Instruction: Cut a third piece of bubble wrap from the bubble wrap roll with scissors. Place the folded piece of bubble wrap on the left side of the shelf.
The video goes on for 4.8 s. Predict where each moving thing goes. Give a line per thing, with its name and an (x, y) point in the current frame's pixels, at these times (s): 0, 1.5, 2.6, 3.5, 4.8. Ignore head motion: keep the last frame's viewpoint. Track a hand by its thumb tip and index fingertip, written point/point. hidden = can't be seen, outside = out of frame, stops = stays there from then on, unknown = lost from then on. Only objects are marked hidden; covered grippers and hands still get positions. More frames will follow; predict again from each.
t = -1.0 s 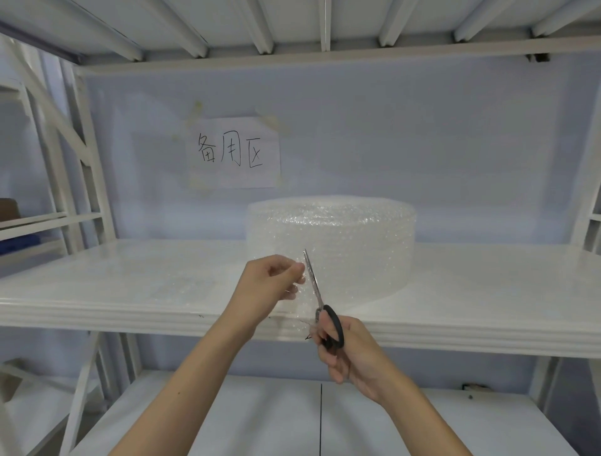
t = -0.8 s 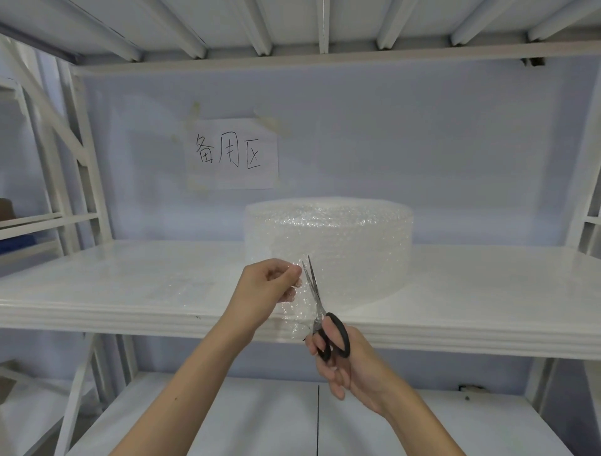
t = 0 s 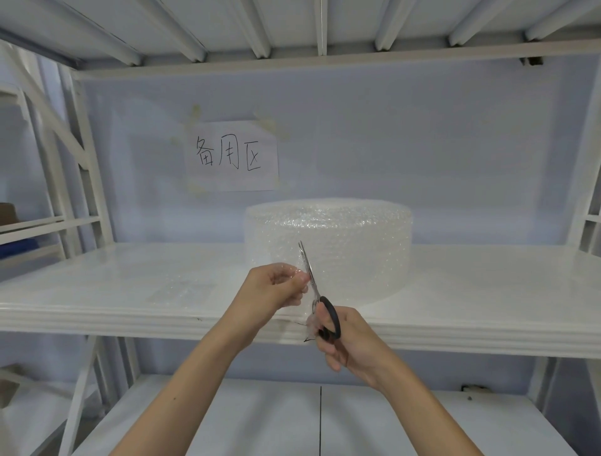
black-handled scissors: (318, 299) (324, 267) (436, 278) (429, 297) (429, 297)
small piece of clear bubble wrap: (297, 303) (311, 352) (328, 346) (265, 318) (236, 323)
left hand: (306, 273)/(307, 281) (315, 325)/(315, 333) (327, 311)/(330, 317) (250, 295)/(256, 286) (217, 291)/(236, 290)
right hand: (310, 304)/(314, 331) (309, 266)/(323, 300) (445, 294)/(443, 298) (269, 291)/(269, 292) (250, 283)/(239, 294)

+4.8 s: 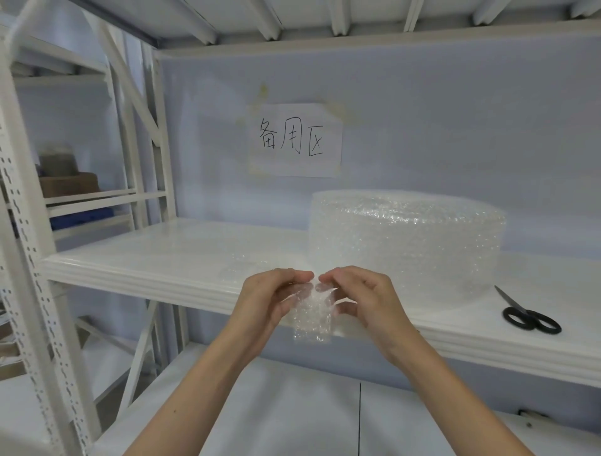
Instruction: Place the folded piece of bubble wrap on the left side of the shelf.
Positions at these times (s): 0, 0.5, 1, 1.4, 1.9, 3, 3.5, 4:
small piece of clear bubble wrap: (313, 312) (271, 282) (213, 251) (208, 263) (217, 269) (232, 270) (247, 274) (248, 271)
left hand: (294, 276)/(312, 278) (260, 291)/(264, 293) (195, 252)/(196, 248) (188, 260)/(193, 263) (190, 256)/(198, 259) (206, 270)/(210, 264) (232, 273)/(241, 272) (234, 273)/(240, 272)
right hand: (331, 273)/(320, 283) (281, 262)/(279, 252) (222, 239)/(224, 236) (218, 250)/(222, 251) (233, 222)/(233, 230) (254, 274)/(256, 266) (260, 274)/(260, 269) (261, 274)/(264, 269)

